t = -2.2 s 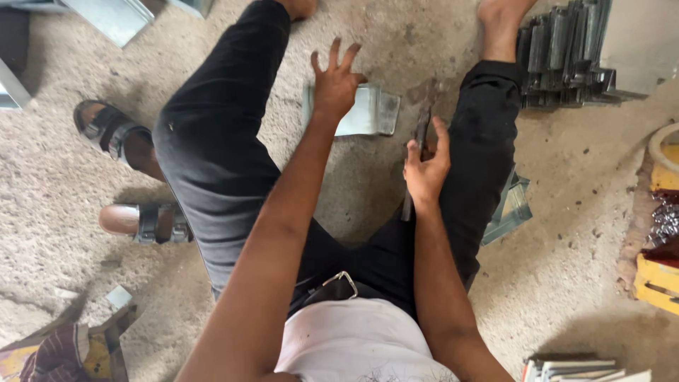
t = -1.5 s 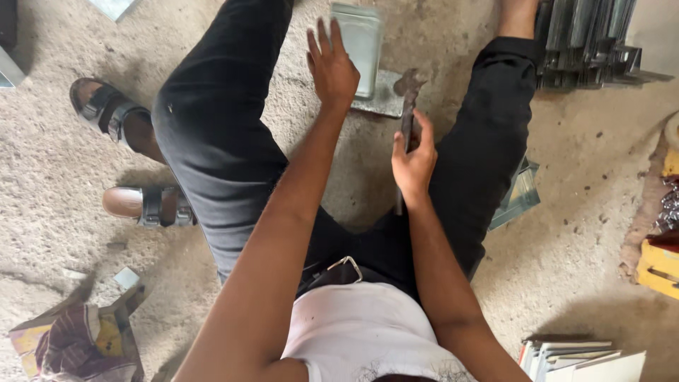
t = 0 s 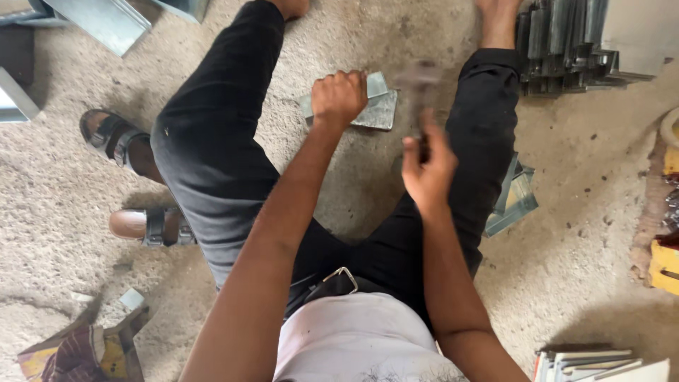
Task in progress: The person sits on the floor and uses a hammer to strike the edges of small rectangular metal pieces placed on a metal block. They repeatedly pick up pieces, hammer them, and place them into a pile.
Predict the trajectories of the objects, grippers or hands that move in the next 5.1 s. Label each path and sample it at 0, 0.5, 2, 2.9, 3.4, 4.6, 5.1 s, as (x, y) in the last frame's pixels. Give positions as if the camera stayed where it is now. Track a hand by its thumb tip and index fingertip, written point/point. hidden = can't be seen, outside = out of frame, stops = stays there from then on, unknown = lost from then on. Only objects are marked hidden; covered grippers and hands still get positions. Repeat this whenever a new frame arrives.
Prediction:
ball-peen hammer: (421, 122) (404, 173) (414, 128) (402, 104) (385, 112) (406, 152) (419, 178)
small rectangular sheet-metal tray: (345, 95) (381, 94) (342, 113) (346, 112) (352, 112) (296, 47) hidden
left hand: (364, 76)/(354, 88) (351, 90)/(351, 89) (381, 124)/(356, 71) (377, 119)/(354, 68) (334, 95)/(325, 63) (325, 69)/(320, 43) (243, 26)/(238, 7)
right hand: (415, 141)/(434, 120) (422, 194)/(450, 168) (404, 141)/(419, 121) (410, 120)/(417, 98) (394, 123)/(400, 104) (395, 146)/(409, 137) (509, 161)/(517, 156)

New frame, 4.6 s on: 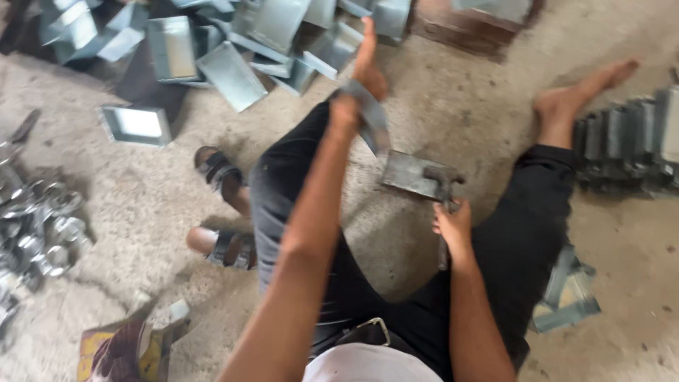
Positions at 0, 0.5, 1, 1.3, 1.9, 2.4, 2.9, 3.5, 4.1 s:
ball-peen hammer: (445, 207) (451, 218) (451, 218) (451, 218) (401, 214) (456, 183) (429, 178) (444, 191) (472, 169)
small rectangular sheet-metal tray: hidden hidden (551, 261) (564, 168) (372, 177) (399, 185) (399, 184) (403, 189) (405, 163)
left hand: (385, 136)/(386, 117) (333, 95)/(333, 83) (405, 160)/(408, 152) (433, 168)/(435, 157) (381, 144)/(378, 141) (407, 166)/(407, 160) (408, 169)/(420, 161) (410, 167)/(422, 163) (421, 162)/(423, 153)
right hand: (437, 207)/(451, 202) (544, 232)/(553, 230) (589, 264)/(591, 262) (585, 187)/(594, 184) (404, 204)/(403, 214) (453, 189)/(456, 189) (435, 185)/(448, 166) (447, 191)/(462, 175) (469, 182)/(485, 166)

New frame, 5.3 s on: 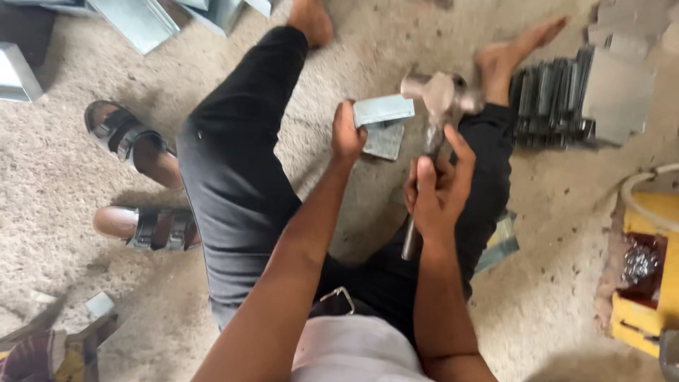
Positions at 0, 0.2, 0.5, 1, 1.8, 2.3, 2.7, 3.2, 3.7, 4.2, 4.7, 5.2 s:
ball-peen hammer: (429, 149) (386, 142) (376, 137) (404, 171) (410, 155) (417, 162) (514, 190) (406, 157) (479, 154) (432, 150) (430, 162) (428, 167)
small rectangular sheet-metal tray: (383, 111) (385, 111) (385, 109) (363, 123) (361, 120) (363, 106) (392, 111) (398, 114) (362, 125) (363, 126) (359, 115) (344, 131)
left hand: (360, 117)/(355, 94) (360, 119)/(358, 99) (360, 123)/(355, 101) (343, 119)/(342, 89) (346, 106)/(362, 80) (376, 119)/(380, 110) (360, 116)/(364, 109) (364, 116)/(371, 110) (388, 108)/(376, 120) (387, 109)/(375, 121) (386, 111)/(374, 106) (364, 121)/(371, 115)
right hand: (423, 160)/(447, 129) (387, 144)/(401, 120) (373, 141)/(382, 109) (400, 165)/(413, 146) (399, 156)/(414, 139) (405, 158)/(424, 138) (471, 209)/(521, 202) (400, 177)/(419, 151) (462, 176)/(497, 155) (420, 156)/(437, 137) (420, 163)/(434, 145) (419, 163)/(432, 148)

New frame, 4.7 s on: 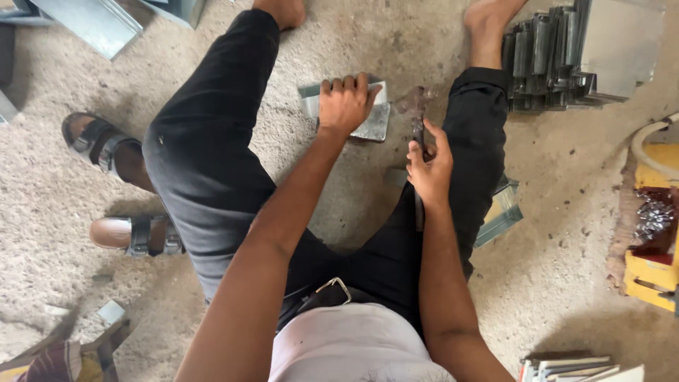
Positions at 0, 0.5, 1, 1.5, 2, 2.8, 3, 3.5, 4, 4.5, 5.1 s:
ball-peen hammer: (418, 143) (414, 149) (400, 124) (398, 138) (380, 121) (425, 129) (393, 131) (600, 171) (448, 97) (445, 91) (426, 134)
small rectangular sheet-metal tray: (342, 99) (330, 116) (329, 128) (320, 123) (320, 118) (369, 83) (369, 82) (340, 105) (339, 104) (340, 102) (392, 95)
left hand: (369, 90)/(357, 86) (349, 103)/(356, 96) (341, 106)/(358, 94) (333, 98)/(348, 93) (336, 93)/(345, 89) (340, 96)/(340, 70) (340, 98)/(339, 74) (356, 93)/(358, 84) (355, 90)/(354, 86) (355, 89)/(355, 85) (364, 104)/(362, 86)
right hand: (410, 144)/(423, 123) (408, 144)/(421, 125) (398, 141)/(408, 121) (395, 146)/(403, 129) (378, 131)/(384, 117) (414, 148)/(434, 134) (387, 148)/(402, 136) (542, 172)/(598, 167) (437, 106)/(451, 80) (435, 102)/(448, 78) (420, 147)/(449, 113)

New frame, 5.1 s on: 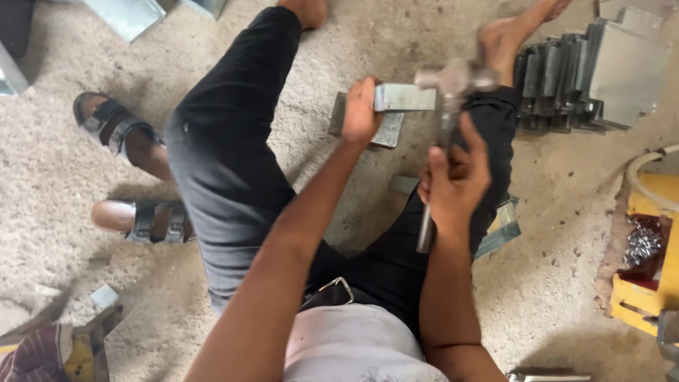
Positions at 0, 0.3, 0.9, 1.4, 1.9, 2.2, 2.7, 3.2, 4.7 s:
ball-peen hammer: (442, 136) (462, 123) (406, 117) (396, 125) (427, 136) (413, 157) (399, 147) (401, 151) (403, 174)
small rectangular sheet-metal tray: (404, 99) (403, 97) (399, 94) (400, 91) (366, 111) (363, 112) (349, 81) (346, 78) (394, 98)
left hand: (375, 105)/(376, 86) (376, 110)/(369, 89) (373, 108)/(371, 86) (373, 104)/(370, 84) (351, 102)/(346, 73) (346, 96)/(343, 73) (367, 102)/(380, 74) (355, 88)/(368, 60) (361, 85)/(361, 99)
right hand: (436, 148)/(466, 117) (436, 145)/(471, 118) (397, 126)/(411, 93) (393, 144)/(403, 110) (416, 147)/(436, 117) (408, 146)/(427, 128) (392, 149)/(409, 125) (393, 151)/(411, 130) (394, 187)/(418, 158)

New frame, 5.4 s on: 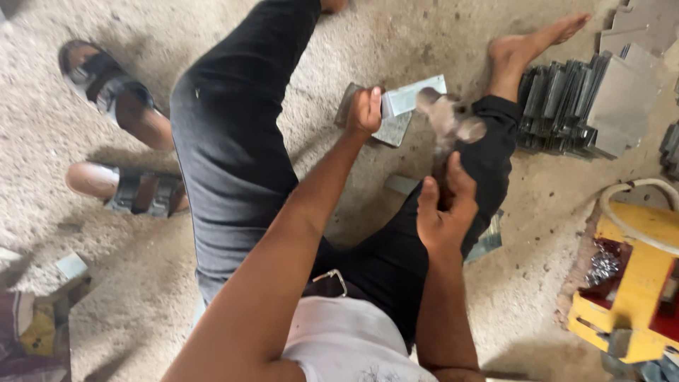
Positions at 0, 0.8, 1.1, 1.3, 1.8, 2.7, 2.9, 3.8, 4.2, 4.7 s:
ball-peen hammer: (443, 154) (430, 150) (420, 118) (421, 128) (399, 151) (439, 86) stops
small rectangular sheet-metal tray: (414, 98) (363, 112) (360, 112) (366, 111) (348, 112) hidden hidden hidden hidden hidden
small rectangular sheet-metal tray: hidden hidden hidden hidden hidden (480, 200) (480, 200) (575, 138) (388, 115) (363, 109)
left hand: (377, 91)/(381, 99) (375, 104)/(376, 60) (371, 102)/(374, 58) (369, 101)/(377, 57) (332, 97)/(321, 73) (284, 18)/(285, 6) (296, 25)/(297, 18) (351, 43)/(356, 41) (371, 63)/(375, 41) (369, 83)/(367, 68)
right hand: (424, 178)/(443, 155) (420, 151)/(443, 135) (414, 128)/(434, 106) (410, 132)/(429, 112) (395, 144)/(405, 137) (508, 209)/(510, 203) (466, 217)/(472, 217) (521, 170)/(529, 151) (391, 152)/(379, 144) (429, 97)/(413, 80)

